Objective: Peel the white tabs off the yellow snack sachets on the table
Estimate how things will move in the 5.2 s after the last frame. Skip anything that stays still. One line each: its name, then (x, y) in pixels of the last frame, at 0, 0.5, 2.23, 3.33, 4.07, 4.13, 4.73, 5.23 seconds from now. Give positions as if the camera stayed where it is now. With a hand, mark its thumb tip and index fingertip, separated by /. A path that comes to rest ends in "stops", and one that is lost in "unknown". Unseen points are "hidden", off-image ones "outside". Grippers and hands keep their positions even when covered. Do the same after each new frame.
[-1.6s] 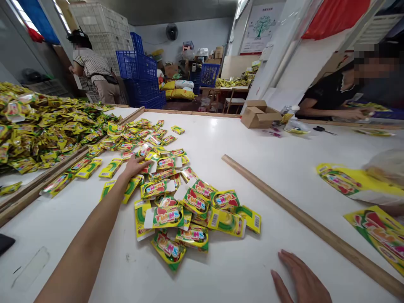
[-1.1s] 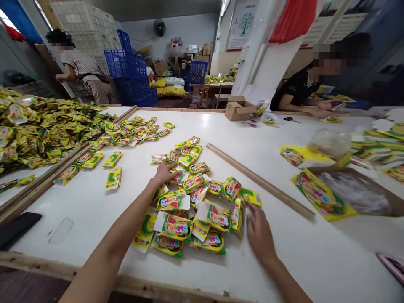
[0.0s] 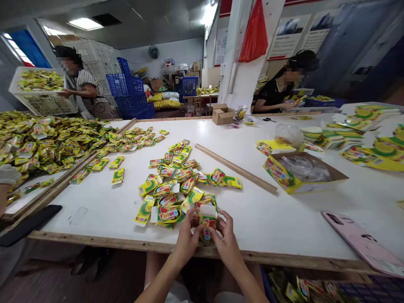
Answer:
yellow snack sachet: hidden hidden (172, 217) (201, 228) (202, 229) stops
left hand: (204, 223)/(201, 209) (199, 222)/(200, 214) (170, 221)/(169, 215) (198, 225)/(196, 213) (198, 218)/(197, 213) (198, 218)/(197, 212) (199, 216)/(199, 214) (198, 219)/(200, 218)
right hand: (212, 225)/(217, 212) (211, 216)/(209, 212) (245, 242)/(243, 235) (206, 221)/(206, 219) (207, 218)/(206, 214) (207, 218)/(207, 212) (203, 216)/(202, 214) (204, 220)/(202, 218)

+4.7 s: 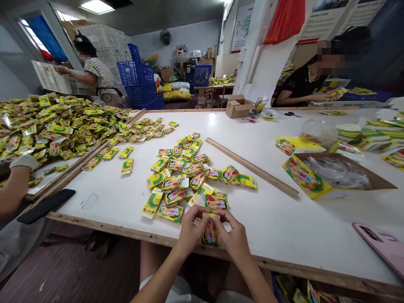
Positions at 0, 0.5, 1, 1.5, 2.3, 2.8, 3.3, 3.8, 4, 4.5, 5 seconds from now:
yellow snack sachet: hidden hidden hidden hidden (205, 215) (215, 219) (209, 226) stops
left hand: (209, 215)/(209, 213) (208, 218)/(210, 217) (210, 222)/(212, 214) (210, 223)/(211, 212) (199, 210)/(198, 199) (199, 211)/(199, 207) (206, 224)/(207, 213) (204, 220)/(207, 213) (203, 219)/(205, 208) (206, 218)/(208, 212) (207, 215)/(209, 214)

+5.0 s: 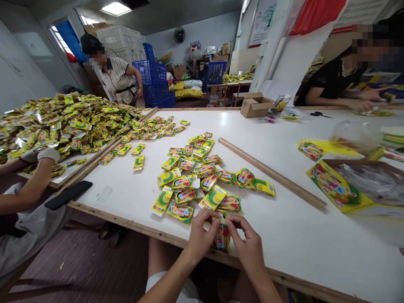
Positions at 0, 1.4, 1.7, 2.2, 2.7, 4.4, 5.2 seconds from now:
yellow snack sachet: hidden (224, 222) (224, 236) (223, 233) (222, 236) hidden hidden
yellow snack sachet: hidden (209, 197) (209, 197) (209, 197) (209, 197) (219, 215) (226, 235)
left hand: (219, 219)/(221, 218) (220, 216)/(229, 216) (219, 225)/(217, 215) (222, 226)/(220, 219) (222, 224)/(221, 221) (218, 214)/(218, 198) (223, 227)/(225, 221)

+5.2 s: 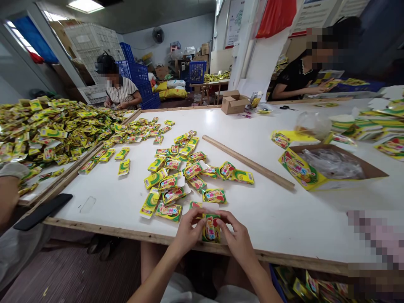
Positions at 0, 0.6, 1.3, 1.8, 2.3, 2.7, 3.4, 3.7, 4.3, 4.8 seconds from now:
yellow snack sachet: (199, 207) (199, 207) (199, 207) (199, 207) (203, 211) (208, 217) (209, 225) (210, 225) (211, 225) (236, 236)
left hand: (208, 219)/(210, 214) (208, 216)/(210, 210) (209, 212)/(209, 212) (207, 218)/(211, 213) (200, 222)/(202, 204) (199, 217)/(203, 204) (206, 217)/(206, 209) (206, 214)/(206, 206) (209, 210)/(209, 210) (206, 213)/(208, 205)
right hand: (218, 218)/(214, 213) (217, 216)/(215, 214) (214, 211)/(214, 213) (221, 220)/(216, 218) unknown

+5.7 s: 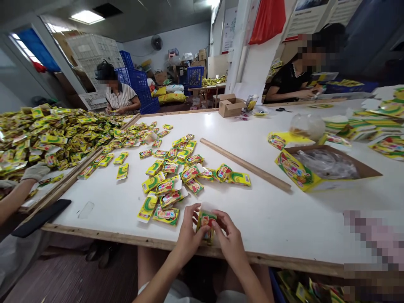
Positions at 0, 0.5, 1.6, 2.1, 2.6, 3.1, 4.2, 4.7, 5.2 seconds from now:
yellow snack sachet: (206, 225) (203, 228) (203, 230) (275, 256) hidden hidden hidden hidden hidden
yellow snack sachet: (169, 186) (169, 186) (169, 186) (169, 186) (179, 187) (204, 229) (203, 227) (211, 231) hidden
yellow snack sachet: (172, 199) (172, 199) (172, 199) (172, 199) (172, 199) (172, 199) (172, 199) (172, 199) (183, 195)
left hand: (207, 225)/(203, 206) (202, 221)/(202, 215) (201, 215)/(203, 214) (183, 201)/(182, 189) (187, 197)/(174, 178) (203, 221)/(200, 212) (201, 209)/(202, 211) (195, 212)/(197, 209) (185, 206)/(175, 192)
right hand: (214, 221)/(213, 213) (211, 215)/(210, 212) (206, 216)/(204, 217) (263, 239)/(260, 230) unknown

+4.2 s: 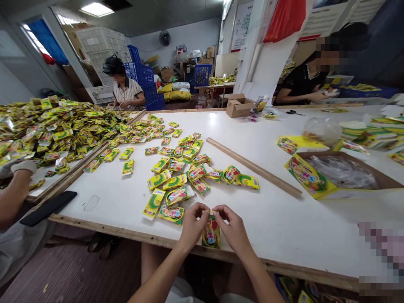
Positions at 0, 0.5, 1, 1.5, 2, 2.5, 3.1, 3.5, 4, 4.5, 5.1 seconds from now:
yellow snack sachet: (211, 229) (219, 234) hidden hidden hidden hidden hidden hidden hidden hidden hidden
yellow snack sachet: (179, 195) (179, 195) (191, 195) (211, 224) (214, 231) (216, 234) (217, 236) (217, 237) (226, 246) (220, 240) (216, 244)
left hand: (209, 210)/(210, 213) (203, 213)/(205, 210) (193, 206)/(183, 191) (208, 225)/(202, 206) (213, 218)/(213, 209) (215, 221)/(217, 217) (213, 229)/(217, 226) (209, 256)/(221, 252) (220, 282)/(237, 280) (211, 232)/(205, 209) (213, 233)/(212, 216)
right hand: (214, 211)/(214, 212) (228, 224)/(223, 223) (273, 259)/(274, 252) (219, 224)/(220, 212) (219, 216)/(221, 219) (221, 221)/(219, 220) (222, 228)/(218, 227) (231, 249)/(225, 241) (227, 228)/(222, 220) (224, 229)/(221, 216) (217, 236)/(215, 221)

